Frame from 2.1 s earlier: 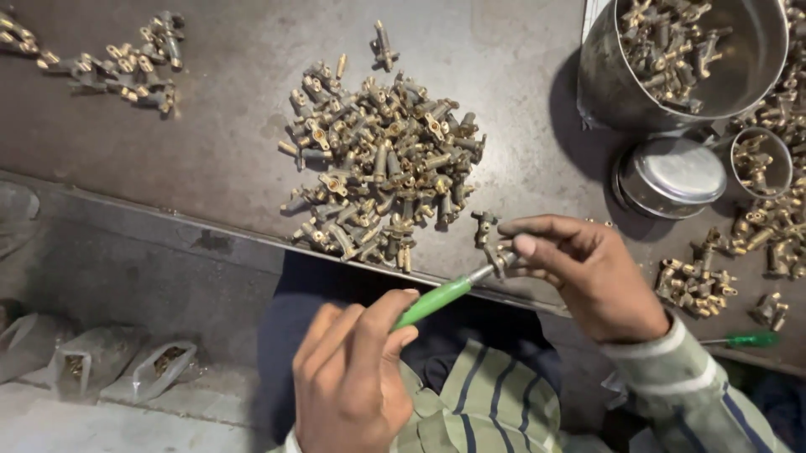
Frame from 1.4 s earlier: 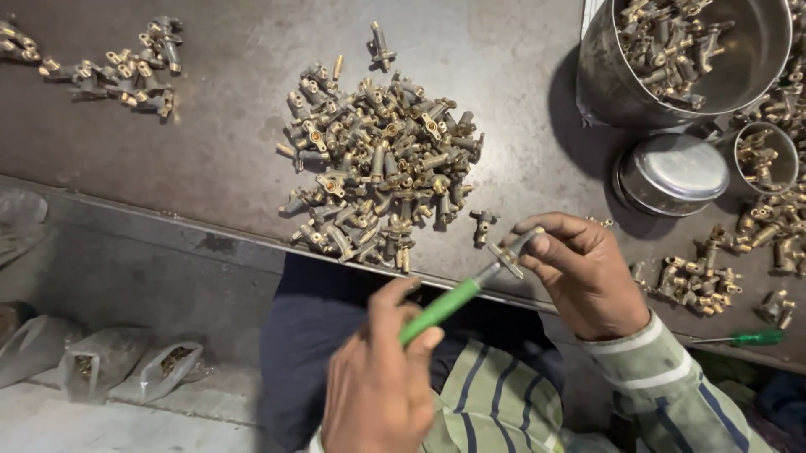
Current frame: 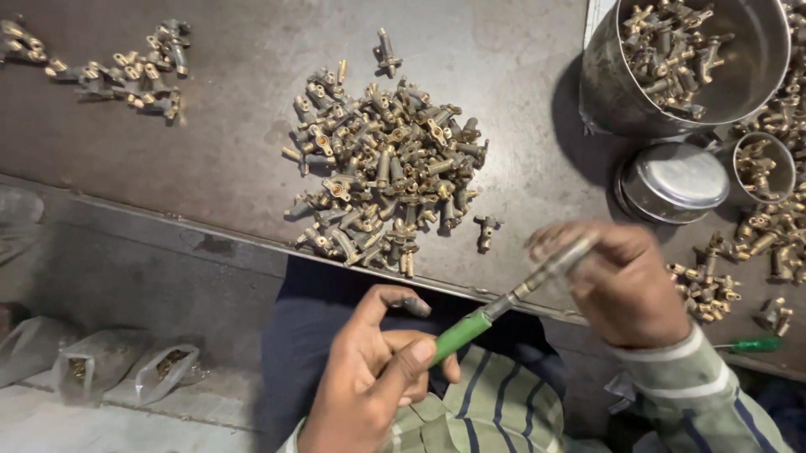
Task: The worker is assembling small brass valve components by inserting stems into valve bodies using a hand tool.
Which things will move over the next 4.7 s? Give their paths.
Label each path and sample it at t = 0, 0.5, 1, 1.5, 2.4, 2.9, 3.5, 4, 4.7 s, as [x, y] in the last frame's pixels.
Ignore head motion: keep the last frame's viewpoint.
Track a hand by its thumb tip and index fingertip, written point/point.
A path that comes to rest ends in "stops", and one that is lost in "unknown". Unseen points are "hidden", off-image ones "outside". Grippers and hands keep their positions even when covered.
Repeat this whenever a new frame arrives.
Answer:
green-handled tool: [456, 337] [445, 314] [421, 325] [413, 306] [437, 294] [429, 317] [410, 332] [492, 329] [587, 373]
brass valve body: [559, 258] [531, 260] [511, 272] hidden hidden hidden hidden hidden hidden
brass valve body: [486, 232] [486, 232] [486, 232] [486, 232] [515, 243] [492, 274] [464, 276] hidden hidden
left hand: [426, 339]/[420, 301] [431, 325]/[415, 289] [410, 330]/[390, 286] [406, 318]/[382, 276] [424, 310]/[404, 270] [414, 337]/[420, 292] [399, 341]/[383, 305] [477, 341]/[436, 259] [404, 330]/[467, 257]
right hand: [574, 270]/[561, 266] [574, 267]/[530, 262] [529, 275]/[515, 256] [727, 114]/[722, 105] [527, 259]/[520, 224] [512, 288]/[479, 256] [474, 271]/[461, 248] [517, 294]/[488, 274] [543, 314]/[510, 283]

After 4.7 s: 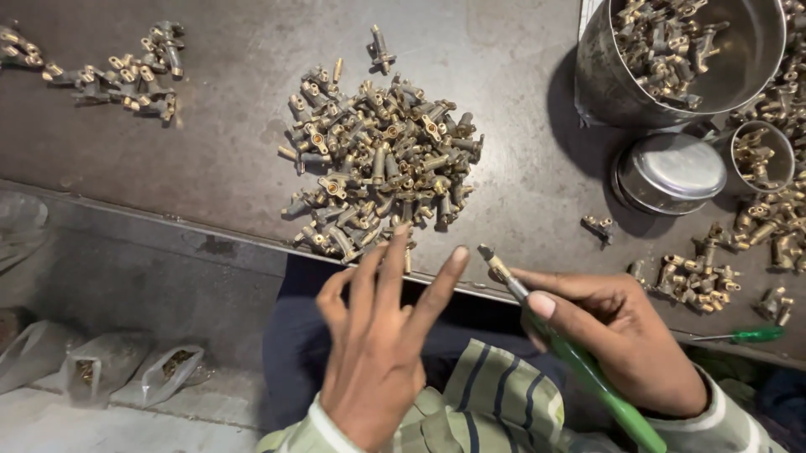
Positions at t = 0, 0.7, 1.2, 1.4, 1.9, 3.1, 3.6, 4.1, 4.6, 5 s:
green-handled tool: [582, 365] [568, 360] [440, 283] [432, 299] [435, 297] [440, 299] [440, 303] [429, 307] [416, 295] [374, 293]
brass valve body: hidden hidden hidden [531, 229] [516, 242] [522, 244] [528, 241] [514, 255] hidden hidden
left hand: [399, 325]/[458, 251] [422, 320]/[466, 251] [435, 307]/[401, 259] [408, 307]/[390, 272] [414, 306]/[396, 266] [429, 303]/[416, 268] [428, 307]/[413, 262] [414, 306]/[392, 251] [404, 304]/[380, 259] [365, 306]/[338, 275]
right hand: [538, 307]/[505, 277] [526, 300]/[488, 273] [497, 251]/[477, 236] [559, 217]/[531, 203] [543, 241]/[517, 219] [543, 246]/[527, 229] [544, 246]/[528, 235] [531, 258]/[515, 239] [787, 80]/[751, 74] [461, 224]/[457, 206]

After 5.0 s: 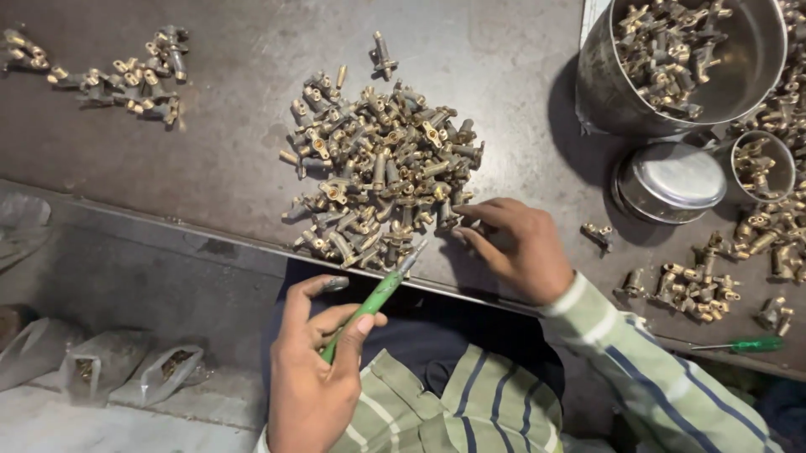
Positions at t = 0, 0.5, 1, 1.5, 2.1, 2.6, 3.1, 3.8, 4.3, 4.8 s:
green-handled tool: [374, 302] [420, 304] [407, 335] [418, 330] [535, 332] [564, 366] [551, 349] [430, 300] stops
brass valve body: [446, 218] [473, 246] [465, 267] [456, 272] hidden hidden hidden [531, 222] [511, 252] [508, 251]
left hand: [365, 315]/[339, 283] [419, 320]/[403, 281] [403, 348]/[375, 302] [402, 338]/[387, 295] [470, 345]/[432, 251] [395, 319]/[459, 244] [420, 318]/[454, 243] [405, 319]/[388, 292] [399, 318]/[391, 280] [410, 312]/[399, 290]
right hand: [462, 233]/[457, 215] [496, 253]/[489, 241] [500, 286]/[492, 267] [465, 268]/[452, 246] [527, 285]/[500, 265] [530, 305]/[496, 278] [521, 293]/[489, 261] [559, 208]/[529, 198] [540, 239]/[512, 225] [524, 250]/[509, 239]

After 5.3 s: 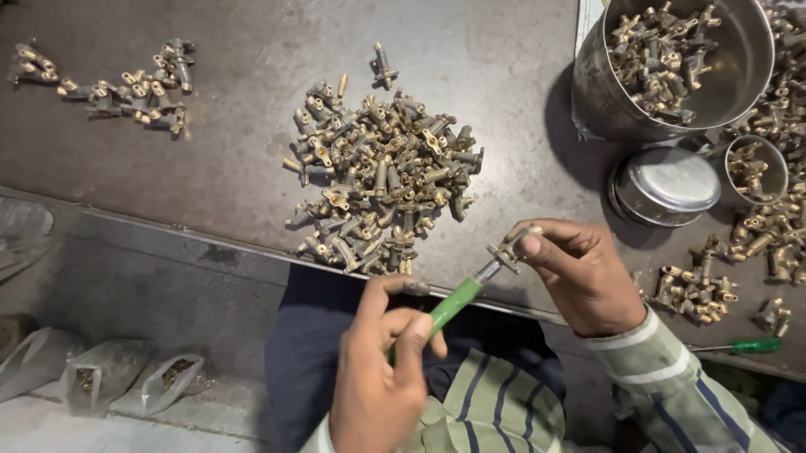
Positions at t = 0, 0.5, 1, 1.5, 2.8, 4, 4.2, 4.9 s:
green-handled tool: [446, 311] [435, 317] [422, 312] [399, 297] [422, 311] [508, 329] [574, 362] [574, 367]
brass valve body: [515, 248] [509, 251] [504, 262] hidden hidden hidden hidden hidden
brass valve body: [458, 206] [458, 206] [458, 206] [458, 206] [479, 264] hidden hidden hidden
left hand: [418, 308]/[407, 273] [430, 318]/[419, 282] [410, 319]/[397, 284] [400, 303]/[376, 262] [418, 320]/[408, 275] [471, 335]/[438, 264] [442, 340]/[434, 249] [418, 326]/[478, 249]
right hand: [533, 245]/[515, 238] [534, 246]/[515, 233] [515, 264]/[501, 253] [674, 151]/[706, 93] [491, 269]/[478, 254] [523, 291]/[496, 272] [532, 307]/[509, 277] [530, 305]/[499, 276]

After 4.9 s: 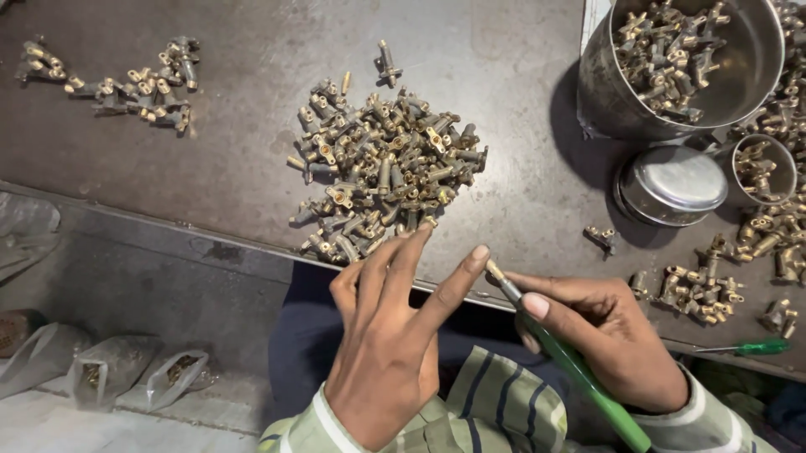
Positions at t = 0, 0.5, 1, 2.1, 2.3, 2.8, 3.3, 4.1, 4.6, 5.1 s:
green-handled tool: [576, 367] [447, 291] [452, 289] [452, 311] [441, 305] [435, 304] [433, 310] [396, 302] [405, 302] [396, 302]
brass valve body: hidden hidden [517, 241] [518, 249] [515, 246] [519, 245] [525, 257] hidden hidden hidden
left hand: [419, 326]/[480, 250] [448, 320]/[412, 268] [430, 312]/[429, 284] [425, 324]/[413, 283] [431, 311]/[418, 273] [422, 315]/[409, 278] [419, 319]/[396, 263] [390, 312]/[363, 271] [400, 309]/[373, 270] [394, 309]/[363, 268]
right hand: [532, 305]/[501, 276] [497, 261]/[478, 249] [543, 227]/[521, 215] [536, 244]/[521, 229] [537, 240]/[521, 228] [550, 233]/[516, 209] [542, 257]/[529, 237] [487, 158]/[488, 139] [733, 17]/[753, 33] [673, 81]/[680, 65]

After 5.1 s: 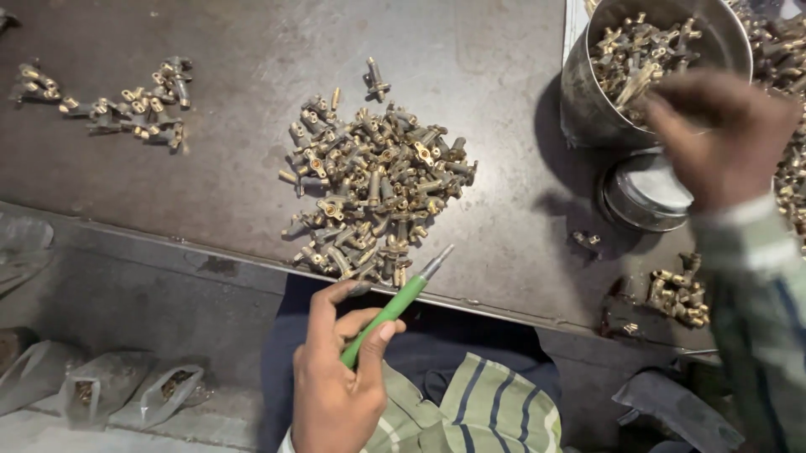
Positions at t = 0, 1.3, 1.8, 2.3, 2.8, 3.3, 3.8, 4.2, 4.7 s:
green-handled tool: [389, 313] [445, 325] [435, 330] [407, 324] [385, 325] [444, 313] [371, 351] [436, 327] [431, 345]
brass valve body: hidden [515, 263] [545, 235] hidden hidden hidden hidden hidden hidden
brass valve body: [462, 171] [462, 171] [462, 171] [462, 171] [506, 207] [498, 262] [419, 303] [487, 268] hidden
left hand: [387, 321]/[356, 280] [420, 336]/[405, 292] [427, 338]/[413, 287] [401, 336]/[383, 296] [381, 332]/[358, 297] [432, 337]/[435, 286] [367, 366]/[350, 332] [423, 336]/[401, 288] [417, 338]/[402, 288]
right hand: [651, 96]/[657, 81] [532, 263]/[518, 243] [556, 244]/[549, 231] [526, 160]/[522, 148] [513, 205]/[507, 200] [490, 273]/[482, 264] [485, 253]/[463, 245] [493, 264]/[478, 238] [520, 266]/[493, 255]

